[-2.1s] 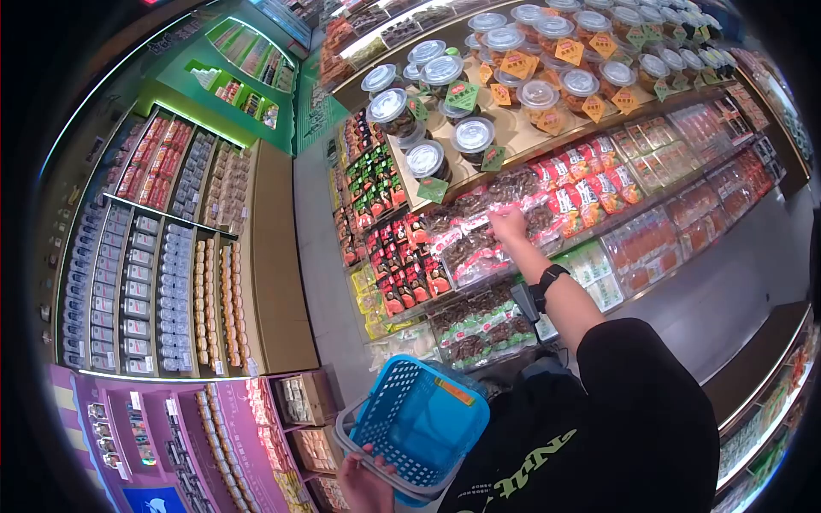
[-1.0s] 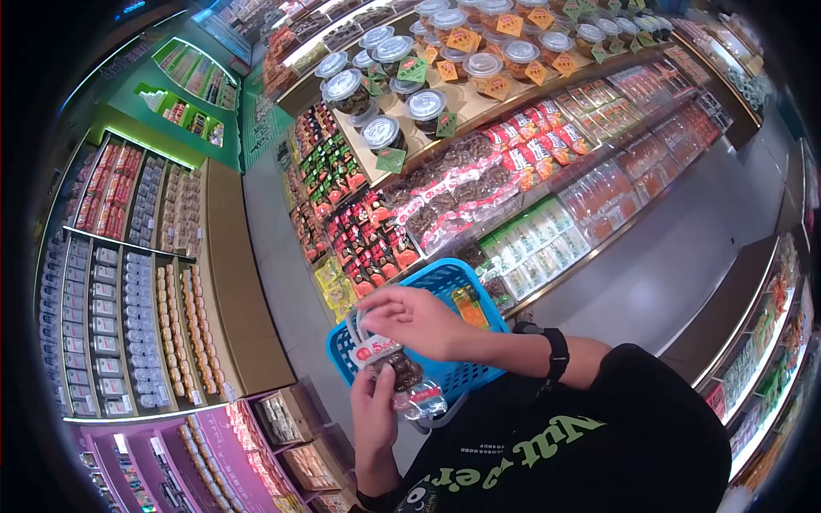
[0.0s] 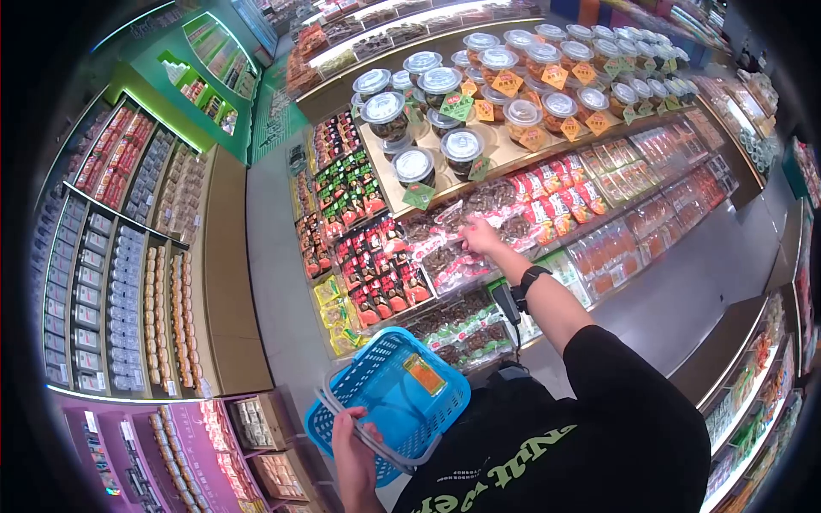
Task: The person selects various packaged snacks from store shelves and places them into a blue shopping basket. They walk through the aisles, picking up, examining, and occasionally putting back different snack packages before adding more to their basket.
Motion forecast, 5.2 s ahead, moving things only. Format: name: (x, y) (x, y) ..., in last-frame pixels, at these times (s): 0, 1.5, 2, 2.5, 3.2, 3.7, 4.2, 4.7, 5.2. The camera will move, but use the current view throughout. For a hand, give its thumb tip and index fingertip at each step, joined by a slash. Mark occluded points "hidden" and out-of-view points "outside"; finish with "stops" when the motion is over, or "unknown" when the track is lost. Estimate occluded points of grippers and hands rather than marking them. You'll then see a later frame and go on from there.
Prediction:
blue shopping basket: (391, 401) (480, 447) (610, 456) (676, 448) (746, 392) (758, 399) (739, 441) outside outside
orange and yellow snack packet: (423, 374) (481, 407) hidden hidden (741, 410) (765, 434) (743, 454) outside outside
left hand: (343, 418)/(358, 411) (461, 460)/(471, 451) unknown
right hand: (458, 230)/(465, 218) (475, 391)/(475, 380) unknown

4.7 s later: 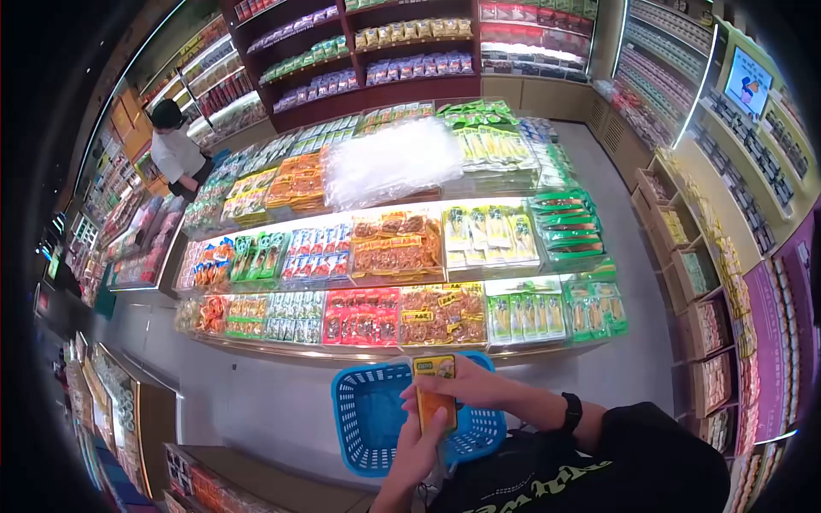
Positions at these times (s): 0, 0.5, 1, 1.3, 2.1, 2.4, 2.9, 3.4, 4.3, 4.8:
blue shopping basket: (413, 414) (555, 333) (486, 365) (458, 400) (576, 426) (630, 423) (673, 434) (704, 393) (625, 452) (445, 503)
orange and yellow snack packet: (436, 394) (551, 334) (500, 359) (466, 388) (601, 363) (639, 378) (678, 423) (709, 373) (630, 476) outside
left hand: (439, 411)/(444, 399) (555, 349)/(539, 346) (518, 365)/(509, 359) (500, 397)/(487, 386) (632, 368)/(603, 359) (661, 379)/(645, 376) (689, 421)/(681, 414) (713, 380)/(701, 377) (628, 474)/(614, 463) outside/(451, 507)
right hand: (419, 379)/(410, 388) (547, 315)/(520, 328) (483, 352)/(471, 378) (443, 390)/(436, 410) (592, 362)/(576, 372) (629, 372)/(613, 386) (687, 430)/(668, 446) (713, 368)/(700, 390) (675, 465)/(629, 503) (436, 501)/(438, 512)

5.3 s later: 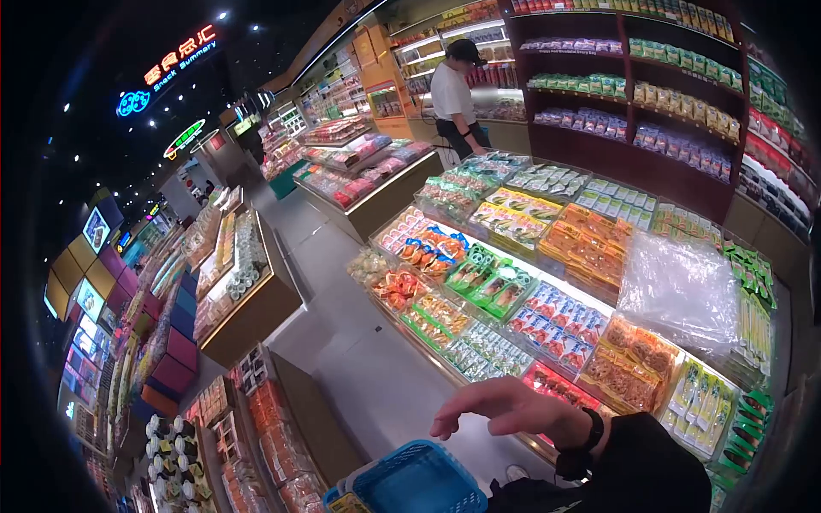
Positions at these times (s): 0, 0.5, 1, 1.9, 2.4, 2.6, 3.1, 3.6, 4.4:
blue shopping basket: (408, 487) (319, 381) (285, 298) (280, 235) (274, 222) (286, 213) (324, 179) (355, 160) (394, 150)
orange and yellow snack packet: (348, 505) (291, 388) (283, 306) (274, 234) (282, 219) (291, 210) (330, 180) (369, 178) (417, 158)
left hand: outside/(371, 512) (287, 379)/(302, 387) (288, 309)/(290, 307) (269, 237)/(274, 240) (274, 222)/(278, 223) (284, 213)/(286, 216) (318, 178)/(315, 182) (352, 156)/(350, 160) (394, 139)/(392, 143)
right hand: (490, 430)/(438, 410) (270, 307)/(232, 296) (280, 293)/(284, 301) (281, 222)/(280, 229) (288, 214)/(289, 218) (293, 208)/(295, 211) (331, 180)/(333, 181) (367, 178)/(371, 179) (413, 159)/(417, 161)

